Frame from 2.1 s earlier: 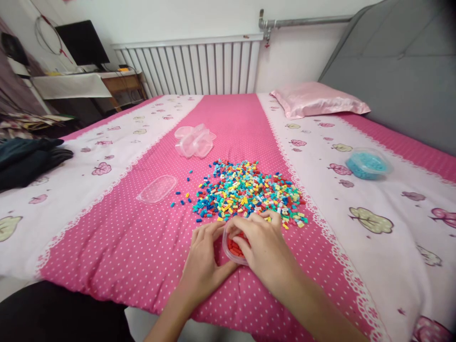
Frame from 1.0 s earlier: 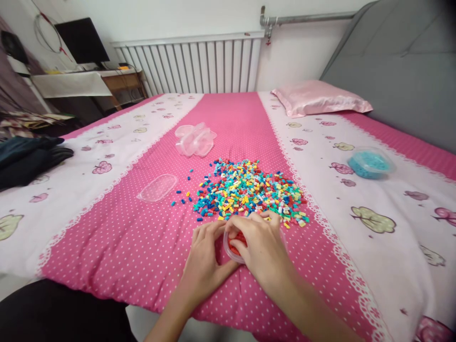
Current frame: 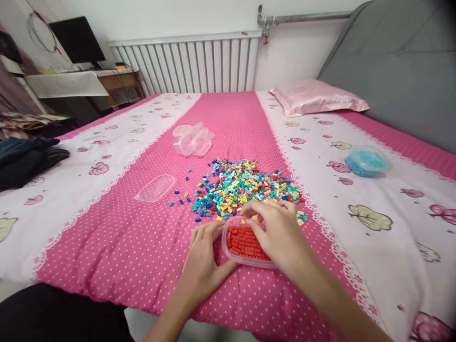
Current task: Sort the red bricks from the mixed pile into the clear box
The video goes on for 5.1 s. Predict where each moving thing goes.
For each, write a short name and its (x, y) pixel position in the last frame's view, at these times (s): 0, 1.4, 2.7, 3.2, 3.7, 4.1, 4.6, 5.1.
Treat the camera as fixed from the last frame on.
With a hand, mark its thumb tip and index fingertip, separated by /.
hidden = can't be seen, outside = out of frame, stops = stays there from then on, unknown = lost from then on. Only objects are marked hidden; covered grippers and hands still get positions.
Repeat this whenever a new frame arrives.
clear box of red bricks: (249, 242) (251, 246) (251, 246) (251, 246) (247, 245) (252, 250) stops
left hand: (238, 255)/(229, 226) (205, 207)/(207, 202) (217, 219)/(217, 215) (235, 220)/(235, 220) (234, 255)/(222, 217) (252, 267)/(235, 224) (255, 271)/(239, 228) (255, 272)/(243, 232)
right hand: (252, 218)/(240, 218) (267, 228)/(251, 219) (275, 222)/(259, 215) (244, 221)/(233, 220) (256, 230)/(244, 235) (260, 231)/(249, 235) (259, 231)/(252, 234) (258, 231)/(252, 235)

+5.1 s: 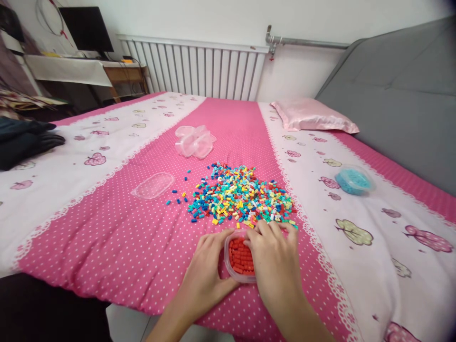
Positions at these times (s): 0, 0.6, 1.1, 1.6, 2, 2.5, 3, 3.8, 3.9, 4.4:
right hand: (252, 236)/(246, 240) (255, 237)/(250, 240) (255, 236)/(248, 239) (248, 235)/(242, 241) (244, 238)/(240, 243) (252, 235)/(243, 243) (261, 236)/(250, 244) (259, 237)/(250, 247) (261, 237)/(251, 247) (273, 238)/(258, 239)

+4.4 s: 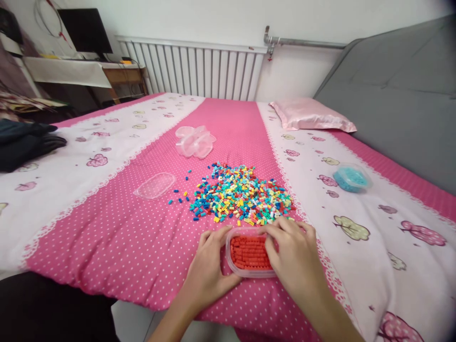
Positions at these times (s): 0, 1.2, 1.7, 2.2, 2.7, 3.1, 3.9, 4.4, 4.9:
clear box of red bricks: (253, 252) (231, 233) (237, 237) (238, 236) (237, 235) (235, 234) (233, 238) (238, 245) (240, 245)
small red brick: hidden hidden hidden hidden hidden hidden hidden (287, 210) (285, 197)
left hand: (240, 268)/(234, 230) (216, 239)/(213, 213) (225, 253)/(218, 217) (226, 256)/(218, 216) (225, 252)/(217, 215) (224, 247)/(221, 215) (218, 250)/(215, 221) (219, 257)/(214, 224) (218, 257)/(218, 226)
right hand: (272, 234)/(258, 235) (259, 239)/(256, 215) (264, 249)/(263, 222) (264, 250)/(265, 221) (263, 248)/(263, 219) (262, 245)/(262, 217) (296, 204)/(287, 201) (289, 209)/(284, 208) (287, 200)/(283, 197)

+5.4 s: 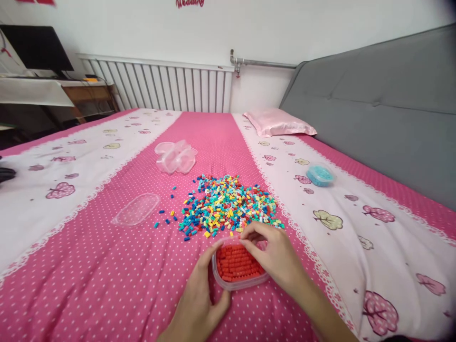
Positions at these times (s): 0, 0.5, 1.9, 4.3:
clear box of red bricks: (240, 263) (244, 264) (240, 266) (242, 253)
right hand: (244, 240)/(240, 243) (248, 243)/(236, 242) (245, 246)/(240, 252) unknown

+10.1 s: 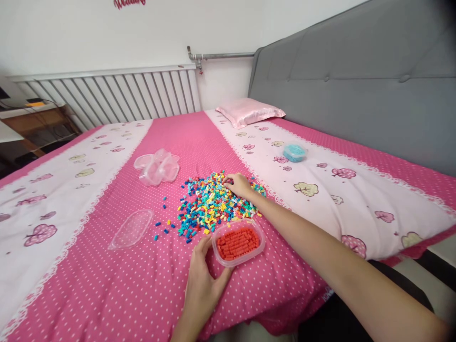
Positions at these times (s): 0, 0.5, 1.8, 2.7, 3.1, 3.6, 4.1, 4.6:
clear box of red bricks: (238, 242) (238, 243) (238, 244) (245, 248) stops
few small red bricks: hidden hidden (234, 182) (255, 208) (234, 216) (240, 232) hidden hidden
left hand: (227, 260)/(211, 237) (227, 260)/(213, 238) (227, 260)/(214, 238) (233, 269)/(214, 240) (234, 269)/(216, 240) stops
right hand: (221, 184)/(223, 180) (216, 186)/(217, 182) (224, 170)/(222, 172) (252, 207)/(254, 206) (236, 211)/(233, 218) (242, 229)/(243, 234) (245, 230)/(246, 239) (246, 233)/(246, 242)

